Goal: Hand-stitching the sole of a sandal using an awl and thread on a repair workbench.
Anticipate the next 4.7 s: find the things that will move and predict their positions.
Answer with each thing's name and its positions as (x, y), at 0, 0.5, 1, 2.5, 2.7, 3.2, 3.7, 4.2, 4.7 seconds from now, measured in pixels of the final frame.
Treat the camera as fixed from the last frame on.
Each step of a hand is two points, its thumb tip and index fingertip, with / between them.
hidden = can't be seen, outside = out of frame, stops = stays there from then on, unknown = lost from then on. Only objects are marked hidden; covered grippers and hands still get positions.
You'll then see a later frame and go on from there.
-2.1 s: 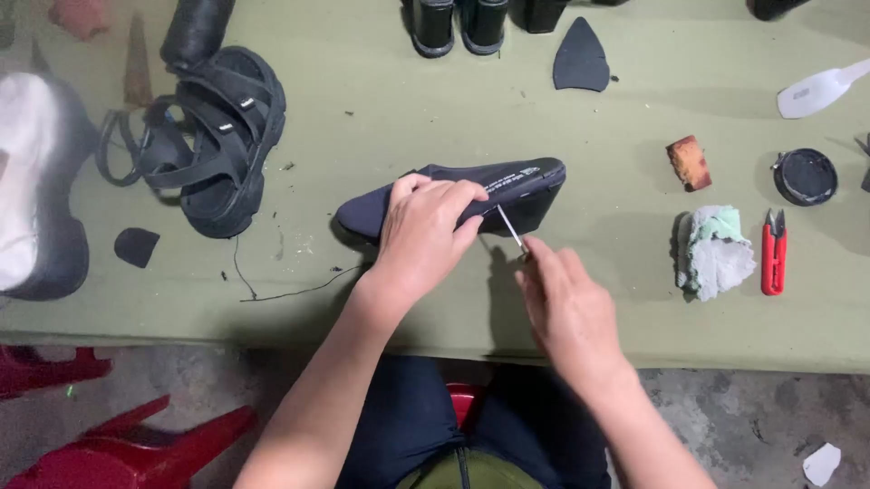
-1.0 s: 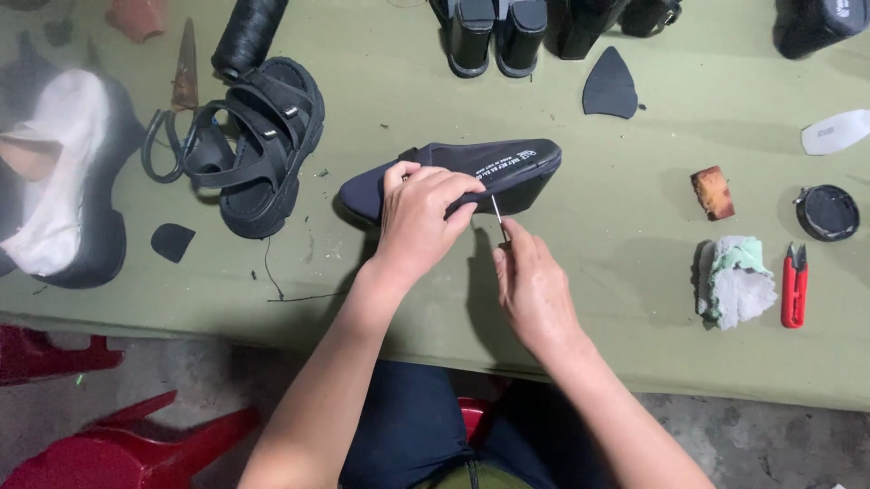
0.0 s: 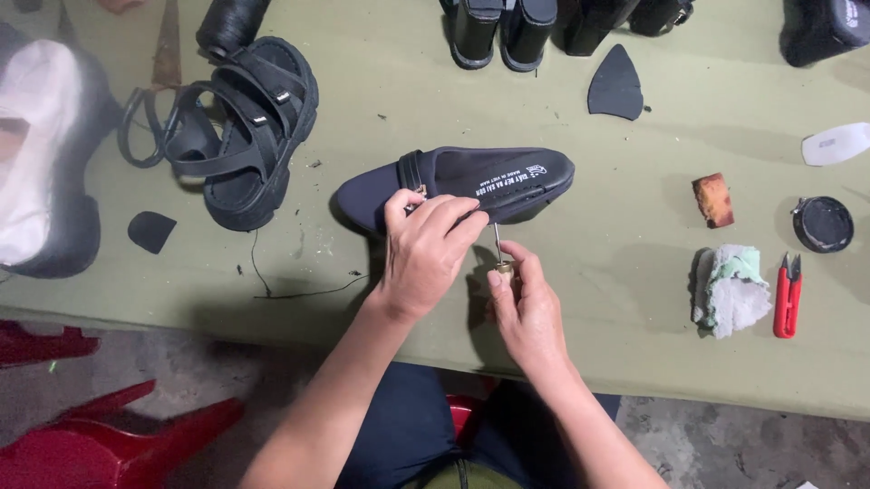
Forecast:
left hand: (476, 220)/(482, 218) (477, 218)/(483, 211) (476, 216)/(485, 210) (482, 203)/(490, 186) (483, 204)/(488, 189) (478, 206)/(484, 185) (479, 200)/(481, 184) (481, 192)/(482, 181) (482, 193)/(483, 182)
right hand: (497, 276)/(501, 249) (497, 279)/(501, 252) (502, 283)/(502, 254) (508, 259)/(506, 235) stops

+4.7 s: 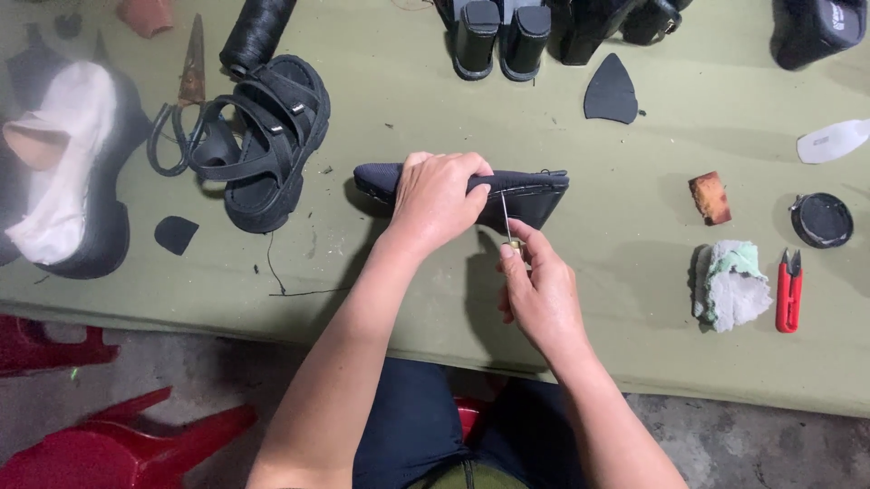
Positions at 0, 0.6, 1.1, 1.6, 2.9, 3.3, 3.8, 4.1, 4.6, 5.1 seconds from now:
wooden-handled stitching awl: (513, 246) (514, 243) (512, 239) (506, 243) (516, 263) (513, 259) (516, 253) (517, 240) (515, 235) (517, 232)
left hand: (483, 189)/(484, 179) (482, 192)/(484, 181) (485, 193)/(485, 182) (483, 203)/(486, 193) (476, 218)/(480, 210) (468, 206)/(474, 194) (470, 208)/(476, 195) (471, 207)/(478, 194) (469, 201)/(477, 186) (469, 199)/(478, 184)
right hand: (510, 248)/(507, 227) (515, 242)/(506, 223) (518, 231)/(505, 214) (505, 240)/(498, 224) (509, 273)/(508, 243) (508, 269)/(507, 239) (509, 266)/(511, 239) (526, 265)/(513, 228) (510, 250)/(509, 220) (516, 233)/(505, 213)

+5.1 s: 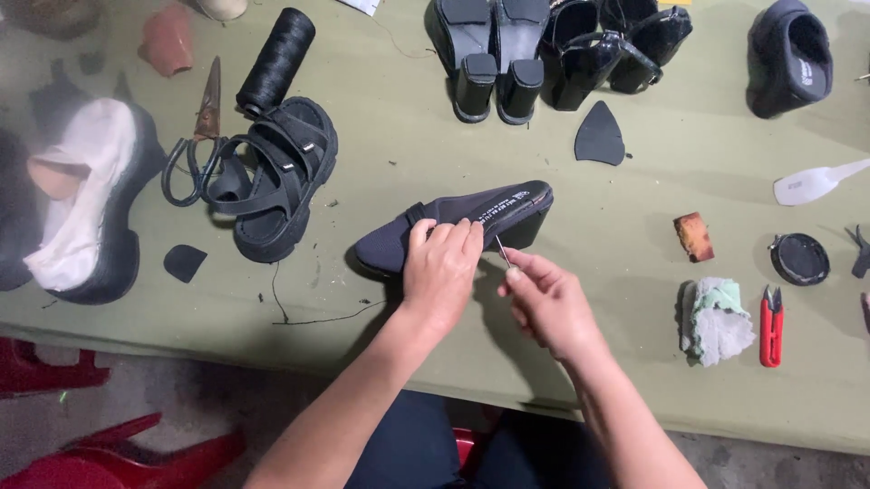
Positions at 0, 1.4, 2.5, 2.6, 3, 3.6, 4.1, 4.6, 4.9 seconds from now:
dark navy heeled mule shoe: (454, 227) (457, 229) (445, 263) (445, 265) (447, 267) (452, 264) (456, 246) (452, 227) (456, 227)
wooden-handled stitching awl: (514, 273) (519, 270) (485, 318) (483, 320) (480, 323) (487, 325) (496, 291) (499, 259) (504, 257)
length of black thread: (343, 316) (343, 316) (343, 316) (343, 316) (343, 316) (343, 316) (343, 316) (405, 305) (408, 302)
left hand: (469, 239)/(476, 226) (470, 242)/(479, 228) (451, 284)/(460, 269) (450, 288)/(460, 272) (464, 312)/(465, 300) (456, 292)/(459, 270) (462, 243)/(464, 265) (458, 211)/(468, 223) (455, 212)/(457, 219)
right hand: (512, 274)/(502, 254) (518, 266)/(505, 256) (484, 327)/(487, 299) (480, 329)/(485, 301) (474, 333)/(482, 303) (484, 324)/(477, 308) (496, 286)/(485, 276) (493, 254)/(485, 244) (497, 259)/(493, 249)

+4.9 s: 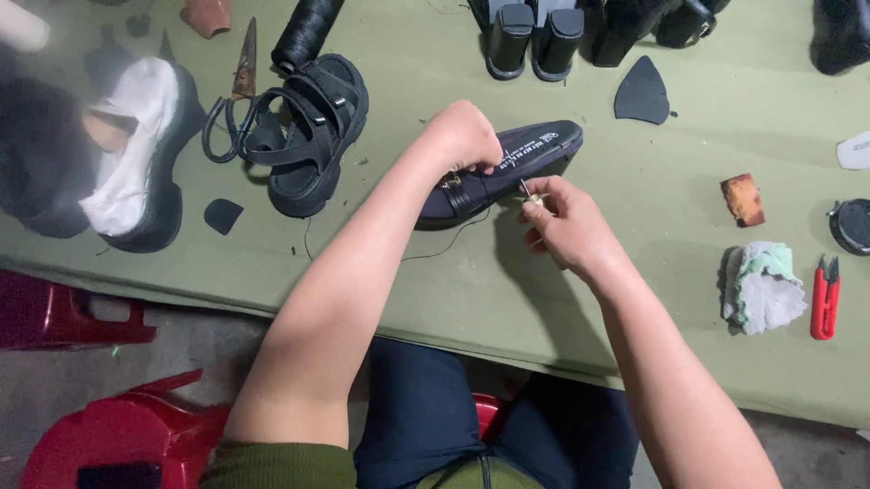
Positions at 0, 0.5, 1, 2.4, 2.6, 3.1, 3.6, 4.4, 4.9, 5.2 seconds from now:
wooden-handled stitching awl: (534, 204) (532, 197) (528, 200) (520, 224) (517, 226) stops
left hand: (485, 159)/(487, 166) (489, 156)/(489, 165) (492, 155)/(484, 164) (480, 153)/(475, 152) (490, 159)/(485, 155) (472, 168)/(471, 161) (494, 145)/(511, 148) (463, 163)/(480, 161) (493, 168)/(488, 163) (494, 150)/(507, 153)
right hand: (528, 205)/(523, 196) (532, 204)/(538, 208) (535, 208)/(546, 218) (516, 206)/(516, 215) (511, 221)/(520, 209) (502, 231)/(507, 219) (497, 233)/(507, 220) stops

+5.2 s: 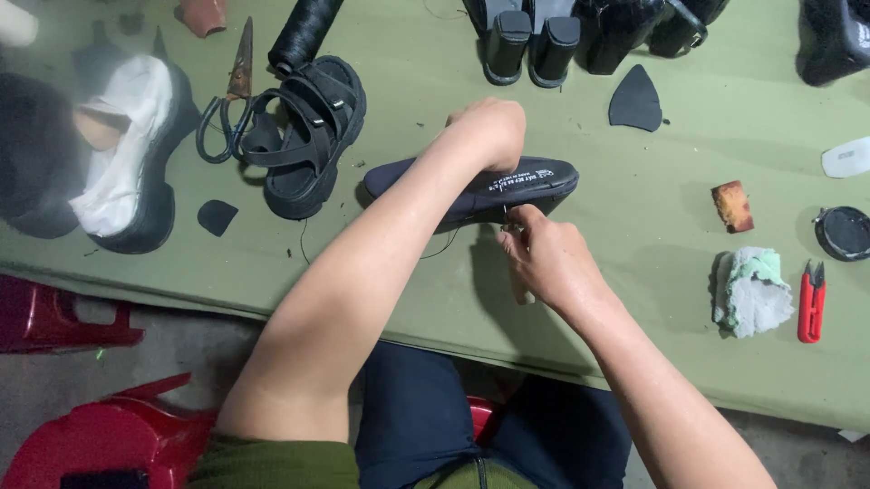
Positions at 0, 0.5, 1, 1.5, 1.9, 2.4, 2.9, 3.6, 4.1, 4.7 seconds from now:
wooden-handled stitching awl: (513, 234) (512, 234) (511, 229) (510, 224) (514, 216) (514, 210) (511, 222) (514, 235) (513, 245) (513, 242)
length of black thread: (435, 254) (430, 256) (432, 256) (433, 256) (334, 278) stops
left hand: (493, 154)/(506, 157) (474, 164)/(478, 175) (480, 159)/(483, 181) (471, 147)/(485, 167) (489, 162)/(490, 167) (490, 187)/(487, 170) (490, 196)/(486, 188) (493, 195)/(489, 188) (485, 193)/(484, 187) (482, 179)/(485, 189)
right hand: (500, 243)/(504, 228) (499, 242)/(503, 224) (504, 232)/(507, 224) (499, 229)/(504, 224) (512, 215)/(505, 219) (510, 210)/(508, 211) (510, 233)/(524, 219) (504, 237)/(516, 229) (514, 242)/(508, 247) (506, 246)/(513, 239)

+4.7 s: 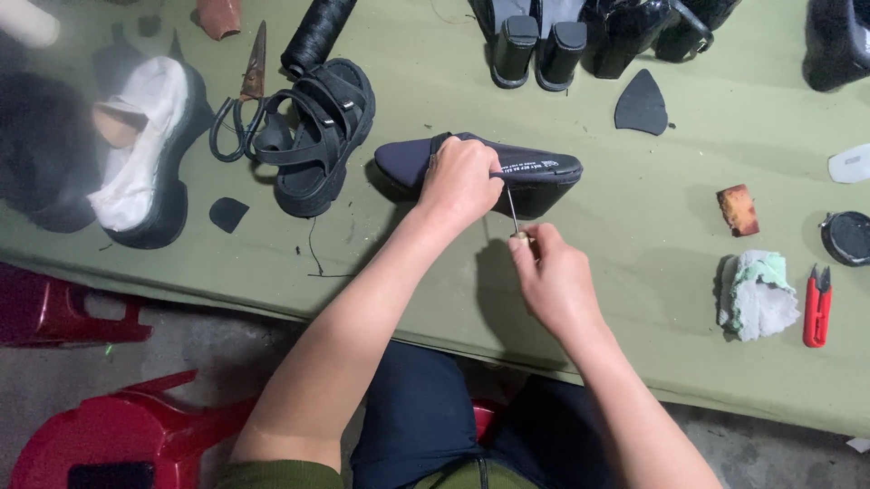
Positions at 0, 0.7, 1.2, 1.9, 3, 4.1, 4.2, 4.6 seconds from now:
dark navy heeled mule shoe: (478, 173) (481, 170) (480, 170) (481, 169) (474, 189) (474, 194) (474, 193) (476, 182)
wooden-handled stitching awl: (519, 240) (522, 243) (519, 238) (556, 241) (588, 209) (585, 217) (585, 216) (589, 183)
length of black thread: (339, 276) (339, 276) (339, 276) (339, 276) (339, 276) (363, 247) (364, 247) (366, 257)
left hand: (489, 178)/(492, 189) (491, 164)/(499, 185) (492, 166)/(500, 184) (493, 177)/(501, 186) (473, 231)/(474, 209) (471, 224)/(471, 228) (472, 224)/(470, 226) (471, 206)/(472, 209)
right hand: (513, 244)/(519, 238) (515, 247)/(528, 235) (510, 234)/(518, 229) (564, 240)/(550, 233) (558, 209)/(576, 197) (558, 220)/(573, 206) (559, 219)/(574, 205) (563, 186)/(575, 175)

